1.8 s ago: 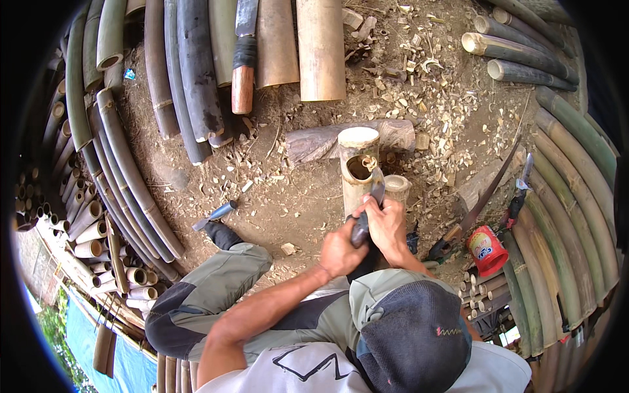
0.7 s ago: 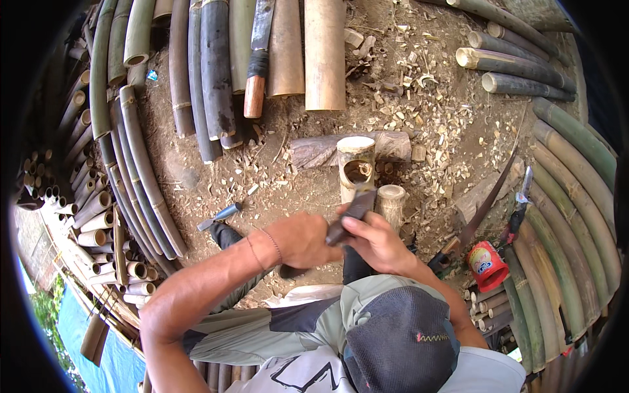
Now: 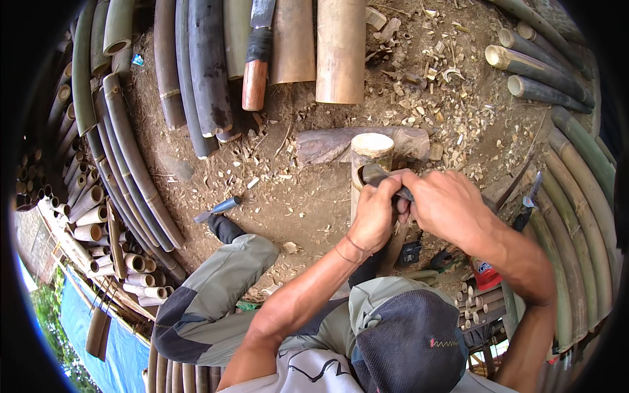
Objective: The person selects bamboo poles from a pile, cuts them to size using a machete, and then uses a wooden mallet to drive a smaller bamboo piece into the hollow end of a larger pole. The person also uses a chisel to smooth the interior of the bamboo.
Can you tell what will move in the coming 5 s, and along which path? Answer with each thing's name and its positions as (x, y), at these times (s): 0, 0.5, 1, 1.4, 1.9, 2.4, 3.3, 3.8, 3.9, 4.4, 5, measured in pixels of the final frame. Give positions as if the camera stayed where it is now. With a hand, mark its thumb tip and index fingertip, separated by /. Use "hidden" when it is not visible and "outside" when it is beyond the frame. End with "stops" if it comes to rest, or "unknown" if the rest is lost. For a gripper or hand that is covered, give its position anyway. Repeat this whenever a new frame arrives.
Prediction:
curved carving knife with dark handle: (398, 188) (428, 195) (367, 218) (420, 220) (375, 221) (379, 220) (399, 191) (401, 202) (394, 194) (328, 199) (364, 206)
left hand: (395, 177)/(412, 185) (398, 183)/(419, 189) (367, 199)/(358, 213) (402, 199)/(420, 197) (383, 207)/(392, 211) (381, 204)/(386, 222) (394, 174)/(409, 187) (387, 215)/(398, 209) (401, 269)/(392, 222) (303, 220)/(297, 205) (332, 201)/(327, 195)
right hand: (416, 202)/(416, 192) (423, 202)/(420, 191) (355, 225)/(364, 213) (424, 230)/(421, 209) (391, 247)/(390, 216) (377, 243)/(385, 218) (414, 205)/(416, 192) (402, 201)/(410, 195) (396, 209)/(402, 209) (338, 182)/(318, 194) (374, 187)/(352, 181)

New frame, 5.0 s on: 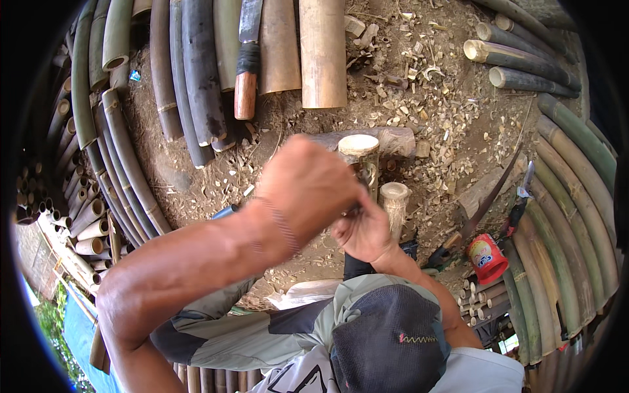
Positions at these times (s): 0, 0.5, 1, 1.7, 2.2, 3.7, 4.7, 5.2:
curved carving knife with dark handle: (353, 204) (351, 226) (325, 218) (327, 213) (365, 221) (405, 201) (379, 213) (383, 218)
left hand: (321, 201)/(316, 195) (342, 252)/(339, 236) (294, 225)/(295, 218) (293, 219)/(298, 210) (363, 250)/(359, 228) (387, 190)/(410, 199) (383, 197)/(389, 207) (380, 202)/(392, 208)
right hand: (362, 186)/(340, 182) (352, 211)/(348, 215) (341, 206)/(326, 204) (345, 208)/(327, 204) (363, 205)/(359, 208) (413, 215)/(414, 197) (392, 235)/(388, 203) (396, 236)/(390, 214)

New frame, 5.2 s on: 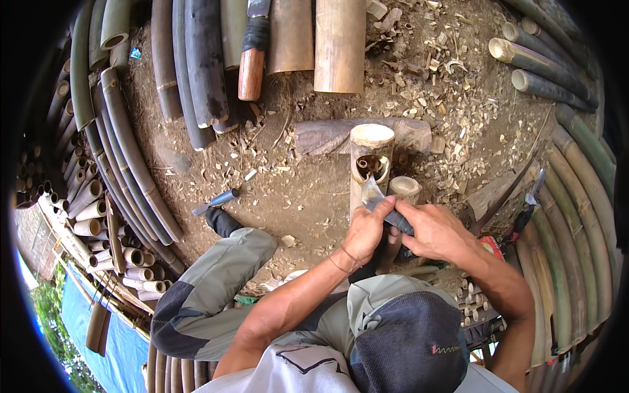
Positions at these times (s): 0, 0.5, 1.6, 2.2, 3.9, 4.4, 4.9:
curved carving knife with dark handle: (390, 213) (361, 221) (405, 189) (452, 164) stops
thick dark bamboo pole: (204, 59) (204, 59) (204, 59) (196, 66) hidden hidden outside
left hand: (390, 198)/(401, 205) (363, 192)/(351, 201) (326, 174)/(330, 172) (269, 206)/(276, 168) outside (435, 385)/(491, 385) (409, 301)/(472, 279)
right hand: (404, 235)/(399, 211) (350, 227)/(358, 201) (419, 190)/(420, 179) (388, 170)/(379, 142) unknown

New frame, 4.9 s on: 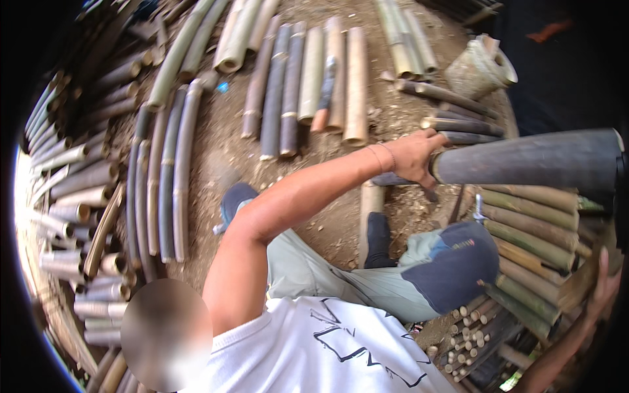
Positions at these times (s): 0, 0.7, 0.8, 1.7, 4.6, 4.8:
thick dark bamboo pole: (511, 162) (442, 171) (442, 171) (442, 171) (556, 183) (552, 181)
wooden club mallet: hidden (449, 189) (459, 162) (384, 83) hidden (609, 239)
blue-handled chisel: (220, 226) (286, 174) (302, 163) (329, 175) hidden hidden
left hand: (421, 180)/(434, 147) (289, 183)/(282, 174) (313, 168)/(305, 160) (341, 174)/(334, 168) (541, 213)/(551, 156) (537, 212)/(549, 156)

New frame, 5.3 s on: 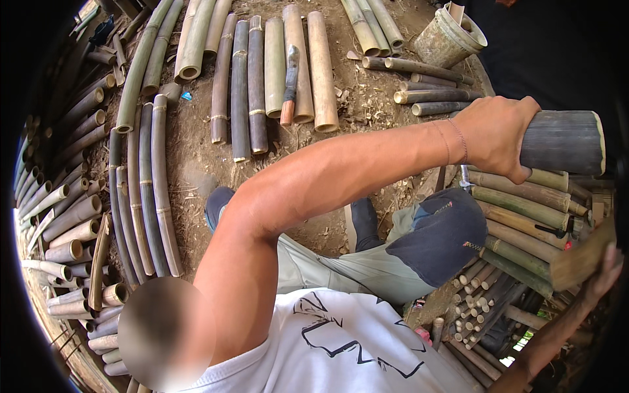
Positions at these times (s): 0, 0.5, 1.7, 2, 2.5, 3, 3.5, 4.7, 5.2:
curved carving knife with dark handle: (393, 144) (393, 144) (358, 193) (401, 166) stops
thick dark bamboo pole: (533, 140) (450, 112) (436, 149) (432, 141) (395, 144) (392, 169) (389, 158) (392, 167) (403, 156)
wooden club mallet: (584, 257) (418, 215) (377, 205) stops
left hand: (521, 177)/(523, 119) (436, 175)/(436, 126) (434, 190)/(421, 133) (426, 184)/(414, 129) (379, 175)/(359, 124) (375, 183)/(364, 150) (361, 174)/(362, 146) (354, 166)/(337, 133) (390, 191)/(370, 142)
right hand: (604, 251)/(616, 231) (409, 231)/(429, 213) (371, 199)/(369, 192) (405, 181)/(406, 174) (397, 180)/(406, 123) (389, 191)/(402, 161) (388, 185)/(395, 149) (404, 185)/(412, 154) (414, 180)/(414, 102)

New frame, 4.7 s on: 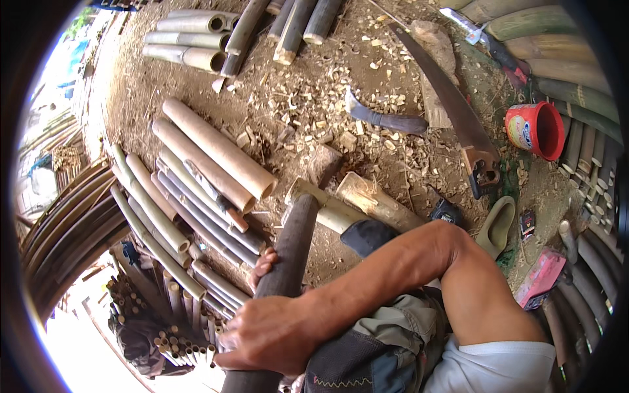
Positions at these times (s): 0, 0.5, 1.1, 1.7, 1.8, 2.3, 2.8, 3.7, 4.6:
curved carving knife with dark handle: (383, 118) (383, 118) (391, 112) (300, 172) (288, 185) (293, 183) (316, 169) (352, 226) (343, 234)
thick dark bamboo pole: (278, 292) (243, 330) (208, 236) (206, 254) stops
left hand: (276, 281)/(245, 260) (288, 329)/(237, 305) (218, 226)/(205, 236) (337, 209)/(332, 204) (338, 203)/(332, 199) (336, 199)/(333, 193) (334, 203)/(331, 192) (336, 195)/(333, 192) (327, 207)/(330, 194)
right hand: (262, 358)/(233, 347) (258, 360)/(184, 312) (415, 135)/(412, 105) (289, 163)/(279, 142) (282, 190)/(272, 171) (281, 188)/(283, 168) (303, 153)/(304, 153) (368, 247)/(361, 245) (364, 250)/(356, 250)

